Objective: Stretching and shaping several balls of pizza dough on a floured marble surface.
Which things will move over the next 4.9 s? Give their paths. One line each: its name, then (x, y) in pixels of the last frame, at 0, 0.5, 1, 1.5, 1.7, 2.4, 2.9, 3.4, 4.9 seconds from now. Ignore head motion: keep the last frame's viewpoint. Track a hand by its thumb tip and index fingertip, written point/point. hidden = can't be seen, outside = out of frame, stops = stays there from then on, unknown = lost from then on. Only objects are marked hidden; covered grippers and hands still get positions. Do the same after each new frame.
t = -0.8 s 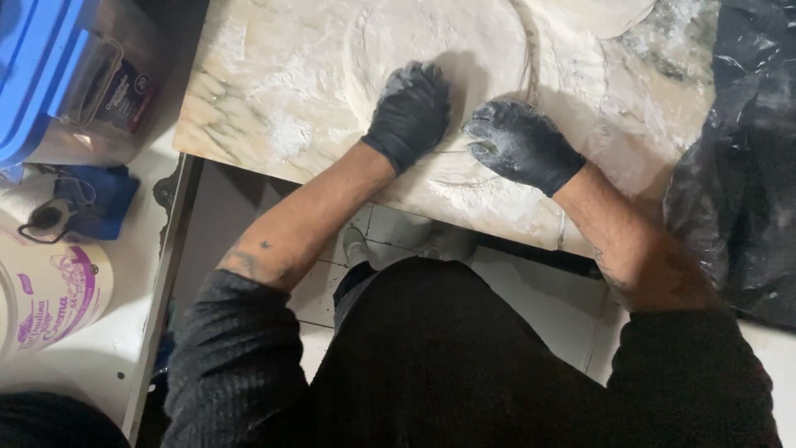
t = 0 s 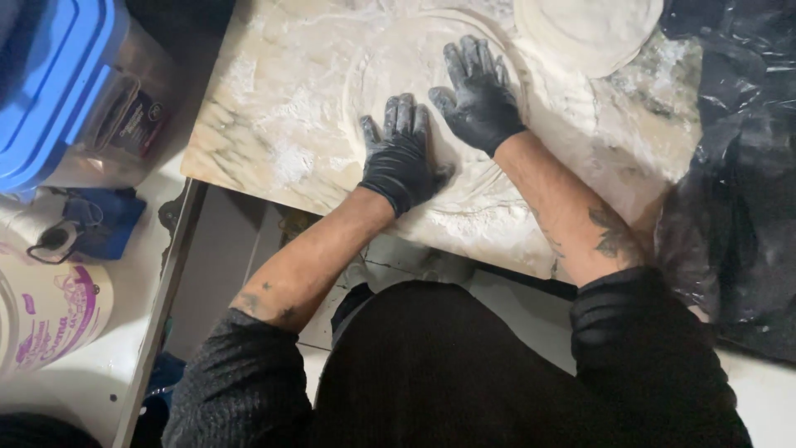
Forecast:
large flattened round of pizza dough: (435, 100) (432, 101) (437, 106) (443, 96) (439, 102) (441, 134) (437, 125) (430, 148) (343, 109)
left hand: (453, 164)/(418, 101) (438, 83)/(407, 33) (440, 69)/(413, 31) (429, 85)/(397, 35) (482, 160)/(468, 105) (446, 246)/(433, 196) (414, 219)/(385, 179) (372, 183)/(358, 169) (386, 170)/(382, 133)
right hand: (433, 91)/(449, 44) (432, 77)/(440, 21) (436, 112)/(459, 51) (482, 146)/(494, 89) (501, 186)/(499, 118) (487, 280)/(453, 194) (441, 260)/(405, 178) (392, 198)/(371, 116) (408, 181)/(390, 100)

